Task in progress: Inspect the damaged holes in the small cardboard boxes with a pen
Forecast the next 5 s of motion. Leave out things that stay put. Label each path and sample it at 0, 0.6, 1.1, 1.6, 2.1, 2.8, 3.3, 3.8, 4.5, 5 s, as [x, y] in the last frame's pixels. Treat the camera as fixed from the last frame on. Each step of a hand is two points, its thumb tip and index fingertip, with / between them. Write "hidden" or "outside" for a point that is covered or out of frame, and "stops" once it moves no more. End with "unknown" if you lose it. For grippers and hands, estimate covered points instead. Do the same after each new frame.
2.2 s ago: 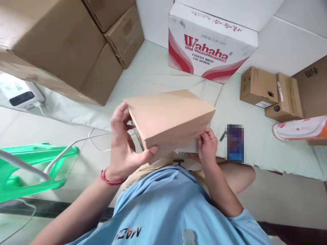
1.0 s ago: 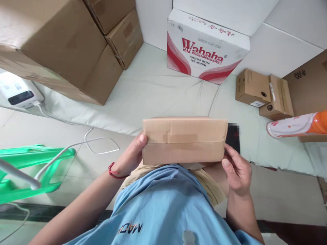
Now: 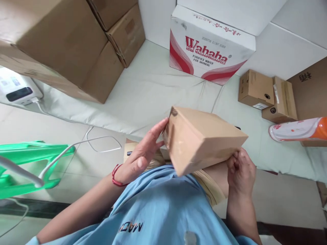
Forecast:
small taped cardboard box with a damaged corner: [202, 140] [193, 134] [192, 132] [206, 143] [191, 139] [187, 129] [183, 118] [193, 108] [207, 128] [201, 128]
black and clear pen: [223, 133] [223, 133] [223, 133] [223, 133] [223, 133] [223, 133] [223, 133] [216, 141] [299, 135] [243, 135]
right hand: [243, 151]/[232, 148] [223, 151]/[221, 144] [231, 149]/[227, 144] [234, 153]/[229, 141] [212, 153]/[217, 142] [200, 150]/[201, 142] [210, 142]/[208, 137] [224, 136]/[218, 134] [270, 124]/[280, 123] [215, 118]/[212, 118]

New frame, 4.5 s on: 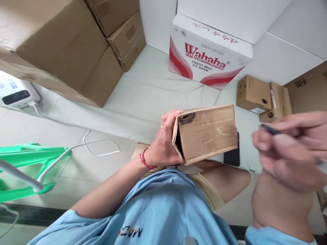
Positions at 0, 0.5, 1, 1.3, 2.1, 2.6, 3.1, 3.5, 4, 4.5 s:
small taped cardboard box with a damaged corner: [206, 134] [200, 135] [199, 136] [200, 137] [201, 134] [207, 137] [205, 134] [228, 128] [228, 131] [217, 128]
black and clear pen: [296, 146] [241, 147] [226, 144] [242, 140] [220, 150] [281, 156] hidden hidden hidden hidden
black smartphone: [232, 156] [232, 156] [232, 156] [232, 156] [232, 156] [232, 156] [232, 156] [240, 155] [241, 161] hidden
left hand: [195, 167]/[182, 113] [197, 165]/[180, 112] [199, 167]/[182, 115] [199, 169]/[182, 115] [200, 166]/[182, 116] [197, 171]/[183, 119] [191, 168]/[181, 115] [209, 153]/[209, 103] [212, 155]/[215, 108] [212, 153]/[215, 106]
right hand: [268, 133]/[278, 133] [214, 126]/[211, 126] [198, 134]/[197, 129] [210, 126]/[208, 126] [194, 139]/[192, 129] [280, 139]/[277, 130] [221, 142]/[224, 130] [223, 152]/[239, 149] [230, 154]/[241, 154] unknown

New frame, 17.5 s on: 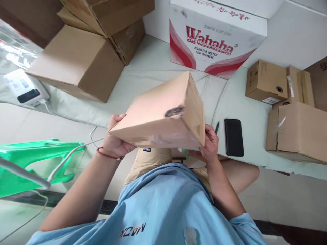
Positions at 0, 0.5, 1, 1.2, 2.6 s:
second small taped cardboard box with a damaged corner: [163, 114] [163, 105] [195, 127] [196, 127] [177, 124]
right hand: [203, 133]/[200, 126] [214, 129]/[204, 123] [219, 128]/[210, 124] [223, 129]/[212, 125] [210, 120]/[212, 115]

